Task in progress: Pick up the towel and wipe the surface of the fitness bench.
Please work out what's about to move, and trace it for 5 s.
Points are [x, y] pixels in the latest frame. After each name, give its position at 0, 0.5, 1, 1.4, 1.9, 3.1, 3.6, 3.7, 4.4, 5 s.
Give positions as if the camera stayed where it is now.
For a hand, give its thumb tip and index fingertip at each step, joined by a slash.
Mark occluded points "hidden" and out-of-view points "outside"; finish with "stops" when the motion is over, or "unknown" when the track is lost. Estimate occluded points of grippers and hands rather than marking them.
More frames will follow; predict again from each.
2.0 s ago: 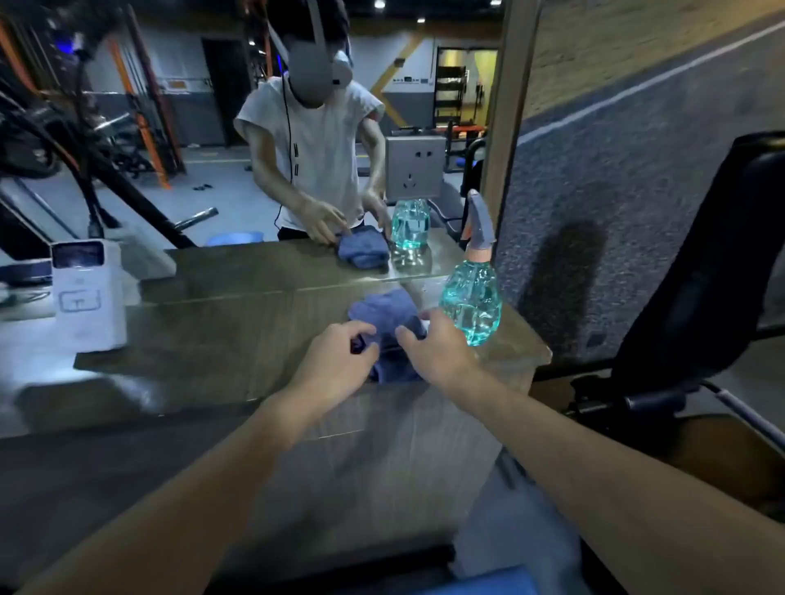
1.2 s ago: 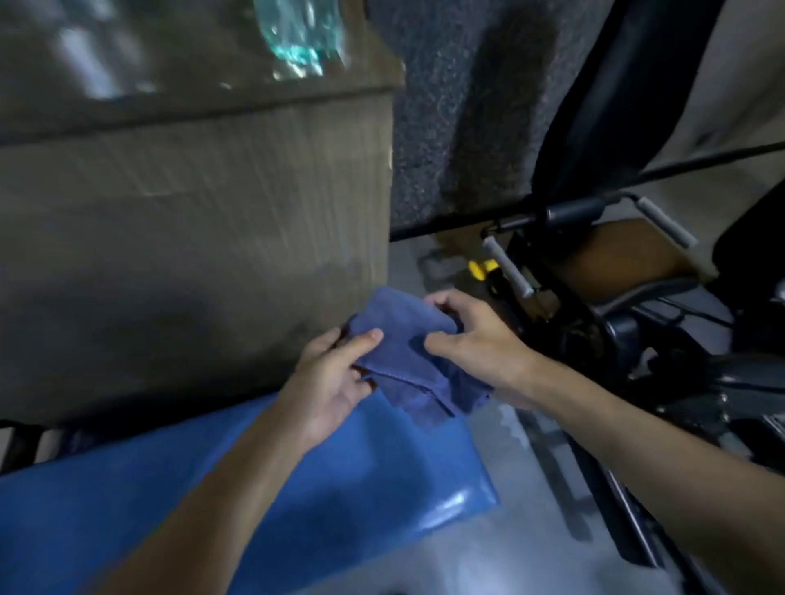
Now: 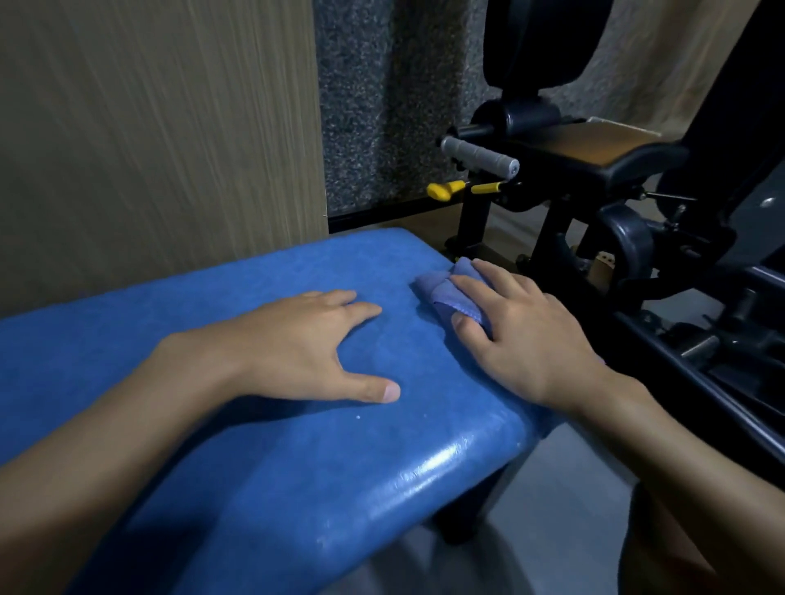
purple-blue towel: [453, 296] [456, 303] [460, 285] [450, 338] [449, 314] [411, 400] [419, 321] [394, 404] [396, 325] [416, 264]
left hand: [402, 398]/[385, 301] [396, 398]/[379, 304] [390, 404]/[370, 314] [383, 401]/[369, 311] [387, 407]/[372, 317] [335, 404]/[338, 320] [326, 399]/[331, 323] [307, 396]/[323, 320] [299, 403]/[316, 322] [297, 400]/[315, 322]
right hand: [458, 312]/[448, 277] [469, 324]/[449, 286] [470, 298]/[457, 265] [469, 358]/[432, 314] [462, 327]/[439, 286] [443, 443]/[392, 385] [433, 355]/[402, 303] [428, 448]/[373, 389] [391, 384]/[365, 319] [410, 283]/[403, 251]

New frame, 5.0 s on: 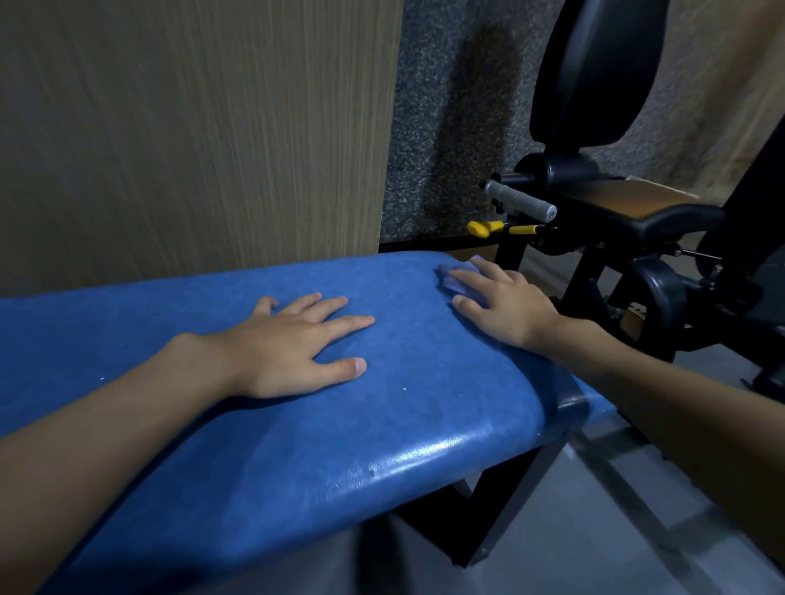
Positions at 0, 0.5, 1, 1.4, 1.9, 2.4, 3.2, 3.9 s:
purple-blue towel: [460, 281] [430, 306] [393, 377] [449, 256] [377, 376] [435, 249] [415, 245] [361, 290]
left hand: [362, 365]/[374, 315] [342, 349]/[354, 310] [335, 344]/[349, 308] [335, 346]/[344, 308] [322, 324]/[335, 302] [304, 349]/[318, 309] [290, 350]/[306, 310] [277, 348]/[295, 309]
right hand: [453, 296]/[449, 270] [439, 324]/[419, 294] [412, 424]/[374, 381] [445, 261]/[445, 246] [398, 426]/[359, 388] [430, 258]/[429, 241] [413, 251]/[415, 234] [377, 306]/[358, 284]

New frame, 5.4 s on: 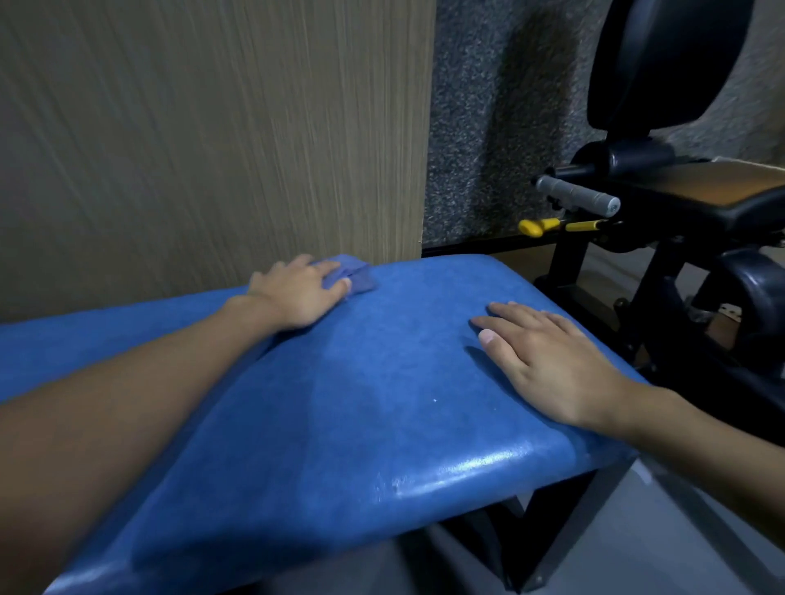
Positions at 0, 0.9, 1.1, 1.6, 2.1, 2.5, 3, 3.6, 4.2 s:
purple-blue towel: [346, 275] [356, 282] [353, 280] [438, 385] [352, 309] [397, 371] [350, 331] [294, 282] [394, 402]
left hand: [348, 281]/[340, 266] [355, 287]/[347, 273] [354, 290]/[354, 276] [424, 401]/[452, 362] [351, 319]/[364, 297] [390, 386]/[416, 348] [350, 346]/[366, 315] [288, 282]/[295, 271] [383, 420]/[412, 370]
right hand: [485, 331]/[468, 314] [503, 327]/[484, 317] [497, 329]/[478, 322] [485, 325]/[477, 329] [475, 340]/[459, 324] [461, 343]/[445, 325] [457, 352]/[441, 328] [438, 359]/[420, 331] [434, 329]/[431, 301]

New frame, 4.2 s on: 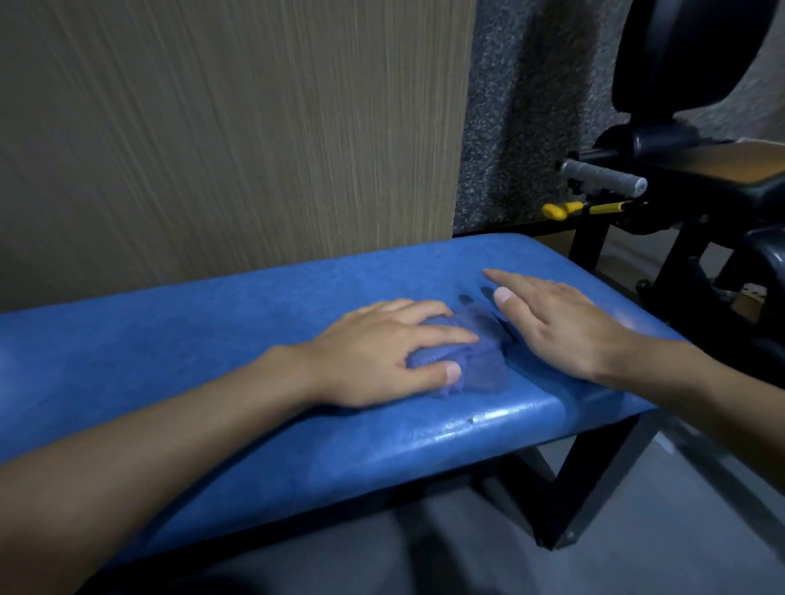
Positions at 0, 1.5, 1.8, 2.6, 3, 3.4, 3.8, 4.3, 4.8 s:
purple-blue towel: [461, 353] [358, 296] [440, 392] [435, 395] [295, 267] [396, 387] [308, 281] [395, 388] [254, 269]
left hand: [455, 366]/[473, 327] [359, 306]/[372, 283] [426, 423]/[457, 370] [425, 427]/[457, 381] [295, 269]/[298, 262] [389, 423]/[423, 375] [304, 293]/[314, 275] [385, 423]/[417, 374] [258, 270]/[261, 260]
right hand: [495, 289]/[484, 269] [472, 311]/[460, 301] [475, 305]/[462, 296] [469, 305]/[448, 297] [444, 327]/[426, 306] [453, 303]/[435, 297] [441, 324]/[424, 306] [442, 312]/[424, 305] [414, 333]/[401, 309]

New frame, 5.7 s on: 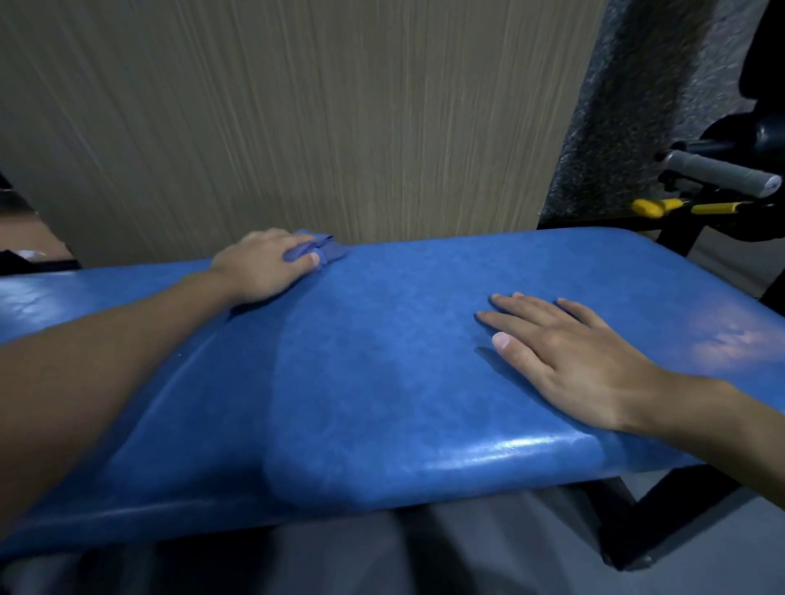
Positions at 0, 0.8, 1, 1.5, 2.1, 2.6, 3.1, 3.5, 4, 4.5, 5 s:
purple-blue towel: [315, 249] [368, 291] [307, 253] [456, 408] [323, 266] [370, 323] [333, 305] [357, 337] [290, 290] [305, 304] [303, 335]
left hand: [319, 254]/[319, 242] [363, 305]/[380, 279] [308, 260]/[311, 244] [441, 445]/[477, 389] [328, 279]/[339, 258] [361, 349]/[385, 309] [332, 328]/[352, 294] [347, 363]/[375, 322] [290, 305]/[312, 281] [298, 324]/[323, 291] [296, 364]/[324, 321]
right hand: [509, 335]/[475, 307] [478, 328]/[460, 301] [475, 333]/[458, 303] [489, 297]/[470, 283] [464, 336]/[442, 310] [447, 342]/[431, 304] [442, 337]/[429, 312] [416, 335]/[406, 299] [398, 349]/[390, 317] [389, 352]/[380, 317] [389, 331]/[385, 314]

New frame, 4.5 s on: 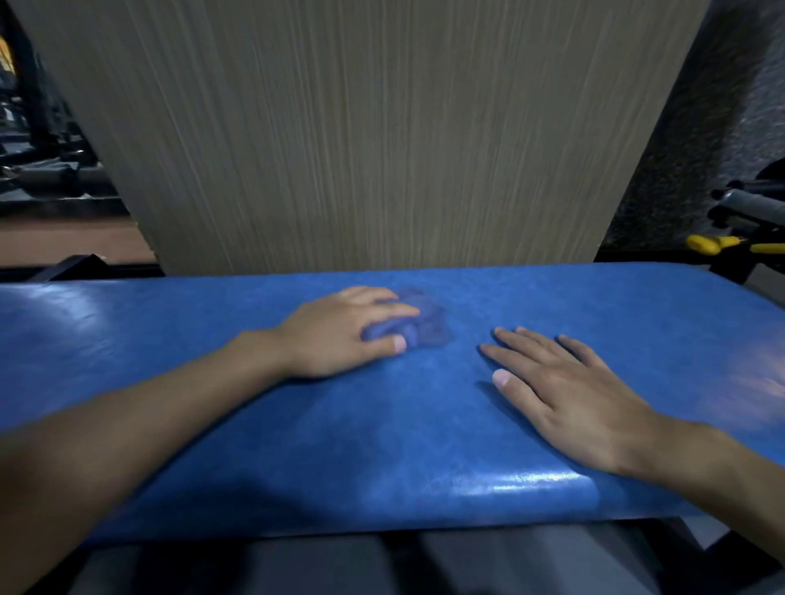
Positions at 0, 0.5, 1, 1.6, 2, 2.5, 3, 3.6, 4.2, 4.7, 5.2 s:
purple-blue towel: [405, 321] [411, 351] [337, 286] [412, 420] [295, 272] [386, 424] [268, 275] [295, 353] [252, 389] [189, 284] [179, 433]
left hand: [405, 341]/[417, 310] [411, 378]/[426, 339] [340, 296]/[345, 279] [398, 459]/[429, 403] [302, 275]/[304, 263] [369, 470]/[403, 412] [273, 281]/[279, 267] [280, 378]/[310, 339] [235, 427]/[279, 378] [189, 299]/[203, 277] [148, 484]/[208, 420]
right hand: [512, 373]/[477, 338] [506, 353]/[481, 336] [489, 367]/[455, 336] [464, 346]/[444, 330] [444, 374]/[419, 338] [439, 351]/[418, 327] [417, 378]/[396, 340] [343, 386]/[345, 344] [342, 377]/[342, 354] [272, 378]/[292, 342] [272, 362]/[288, 348]

